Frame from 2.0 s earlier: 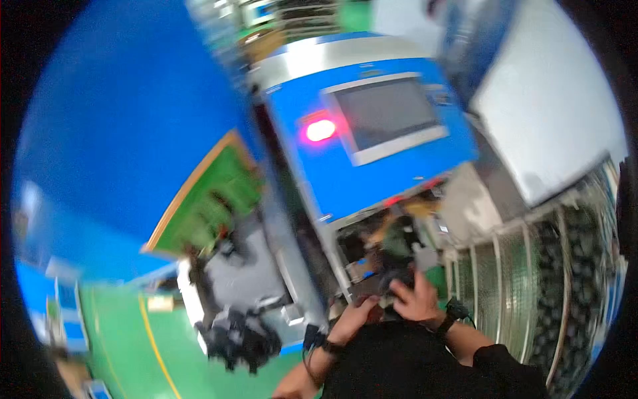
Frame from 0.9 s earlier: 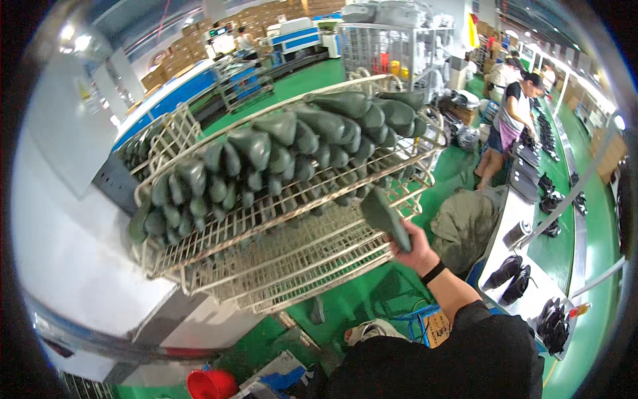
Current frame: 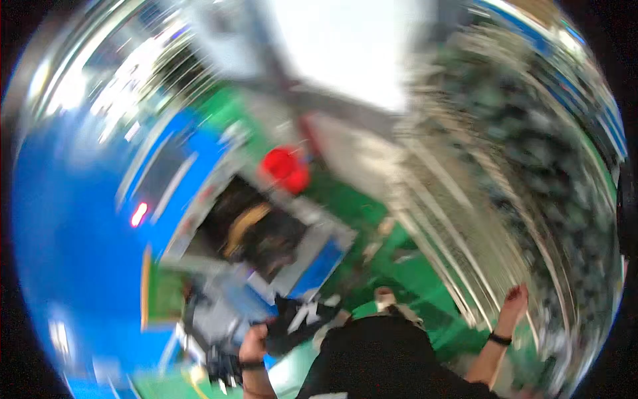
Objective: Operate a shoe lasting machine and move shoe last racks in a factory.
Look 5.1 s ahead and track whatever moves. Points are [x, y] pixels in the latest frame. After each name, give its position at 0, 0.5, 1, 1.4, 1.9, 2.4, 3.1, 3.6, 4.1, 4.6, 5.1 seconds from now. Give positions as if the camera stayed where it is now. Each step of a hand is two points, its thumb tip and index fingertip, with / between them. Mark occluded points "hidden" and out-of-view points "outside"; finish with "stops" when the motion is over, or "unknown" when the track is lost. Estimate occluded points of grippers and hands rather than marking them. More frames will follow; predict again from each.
black and white sneaker: [297, 322] [243, 339] [238, 341] stops
black and white sneaker: [190, 304] [190, 304] [199, 303] [185, 303] [234, 302] [269, 267] [249, 254] [248, 255] [279, 311] [299, 315] [369, 308]
green shoe last: hidden hidden hidden [182, 300] [241, 309] [271, 268] hidden hidden [267, 258] [340, 263] [534, 316]
left hand: [268, 332]/[276, 327] [268, 349]/[267, 355] [213, 301]/[211, 310] [211, 318]/[214, 310] [256, 319]/[257, 303] [289, 303]/[292, 305] [268, 285]/[272, 292] [274, 287]/[283, 291] [289, 296]/[307, 301] [278, 302]/[293, 300] [353, 284]/[361, 291]
right hand: [523, 285]/[521, 282] [188, 256]/[172, 243] [170, 254]/[164, 232] [178, 271]/[164, 254] [248, 292]/[252, 292] [293, 247]/[288, 249] [258, 248]/[247, 225] [259, 246]/[247, 218] [288, 290]/[305, 252] [356, 272]/[357, 256] [527, 340]/[525, 334]

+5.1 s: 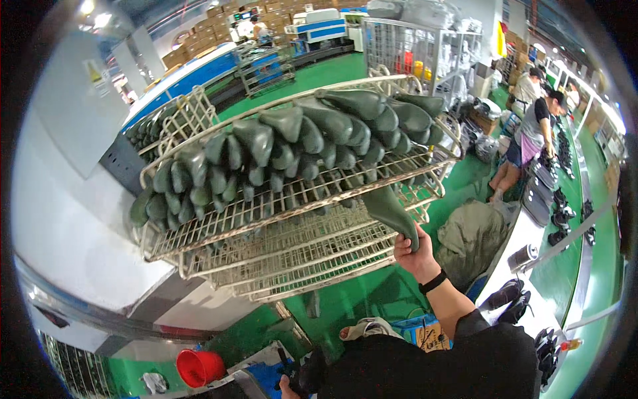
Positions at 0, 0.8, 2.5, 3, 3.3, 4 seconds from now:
black and white sneaker: [309, 374] [313, 370] outside outside outside hidden
green shoe last: [391, 212] [402, 173] hidden hidden hidden hidden
left hand: [284, 378]/[299, 371] [286, 371]/[298, 365] outside outside outside outside
right hand: [414, 221]/[403, 227] [416, 158]/[409, 162] [352, 200]/[352, 203] [247, 381]/[242, 377] outside outside

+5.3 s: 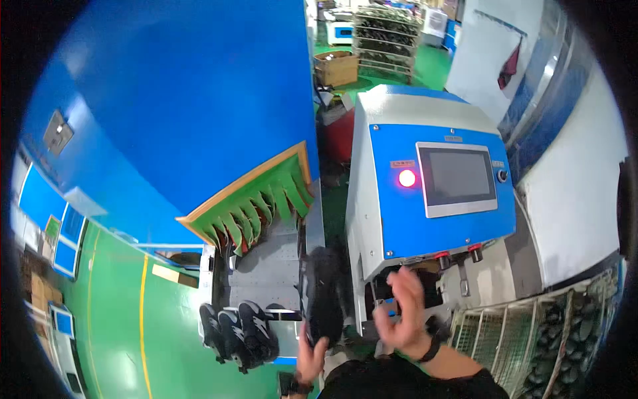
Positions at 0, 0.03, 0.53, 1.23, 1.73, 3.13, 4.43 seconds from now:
black and white sneaker: [324, 297] [334, 302] [390, 335] [467, 340] [448, 313] [431, 381] [425, 350]
green shoe last: hidden hidden hidden [445, 318] hidden [429, 315] [494, 365]
left hand: [327, 340]/[306, 322] [335, 349]/[313, 328] [367, 343]/[362, 326] [422, 348]/[421, 347] [397, 350]/[394, 348] [417, 353]/[418, 369] [417, 342]/[397, 345]
right hand: [376, 310]/[398, 281] [372, 320]/[396, 284] [393, 366]/[412, 300] [475, 331]/[461, 315] [437, 308]/[450, 275] [439, 373]/[452, 344] [479, 368]/[490, 370]

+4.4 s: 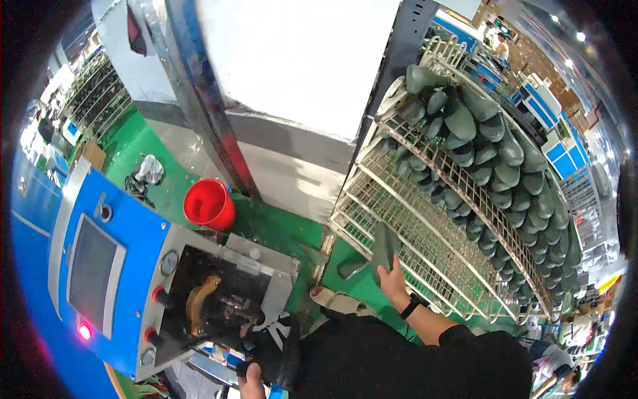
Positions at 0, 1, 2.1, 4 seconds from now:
black and white sneaker: [277, 351] [285, 359] outside outside
black and white sneaker: outside outside outside [303, 343]
green shoe last: [385, 251] [361, 187] hidden hidden
left hand: [255, 362]/[262, 364] [272, 372]/[273, 376] outside [294, 374]/[292, 372]
right hand: [376, 268]/[392, 251] [359, 185]/[368, 186] [168, 334]/[147, 316] [287, 355]/[283, 361]

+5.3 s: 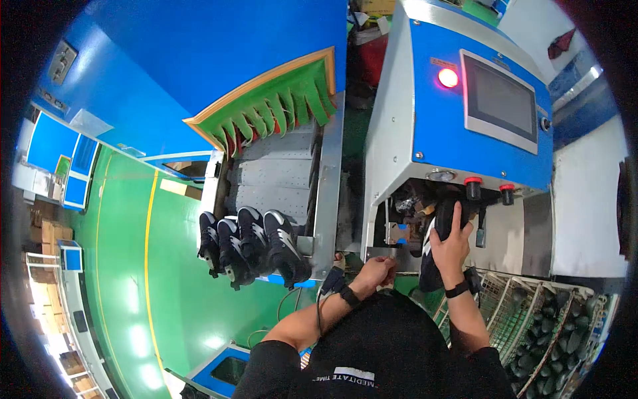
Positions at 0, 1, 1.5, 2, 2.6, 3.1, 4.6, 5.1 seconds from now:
black and white sneaker: [285, 247] [285, 247] [285, 247] [285, 247] [282, 243] [277, 321] hidden hidden
black and white sneaker: [439, 245] [377, 299] [362, 286] [358, 294] [312, 236] [305, 303] hidden hidden
green shoe last: hidden [440, 259] [490, 316] hidden hidden hidden hidden hidden
left hand: [393, 259]/[395, 267] [390, 287]/[388, 293] [380, 286]/[376, 282] [362, 308]/[353, 299] [310, 279]/[303, 275] [306, 341]/[295, 339] [300, 259]/[299, 258] [344, 267]/[343, 261]
right hand: [438, 230]/[460, 202] [438, 283]/[442, 258] [482, 319]/[491, 322] [483, 313]/[487, 312] [427, 289]/[430, 278] [409, 283]/[406, 272] [406, 265]/[404, 251] [435, 328]/[441, 319]

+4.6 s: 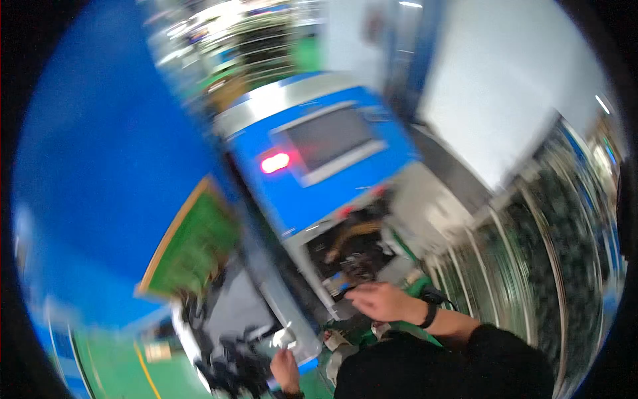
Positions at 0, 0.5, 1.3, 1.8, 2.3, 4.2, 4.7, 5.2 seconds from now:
white wire rack of shoe lasts: [518, 259] [518, 259] [597, 281] [613, 245] [606, 246] [592, 251] [605, 242] [579, 267]
left hand: [286, 353]/[285, 353] [322, 336]/[318, 333] [476, 264]/[473, 263] [503, 199]/[493, 205] [511, 216]/[507, 215] [580, 267]/[575, 268] [589, 256]/[587, 257] [590, 241]/[587, 244]
right hand: [357, 304]/[348, 296] [433, 320]/[432, 310] [554, 367]/[549, 365] [543, 374]/[536, 377] [547, 376]/[546, 379] [552, 364]/[555, 371] [570, 339]/[567, 338] [579, 315]/[578, 318]

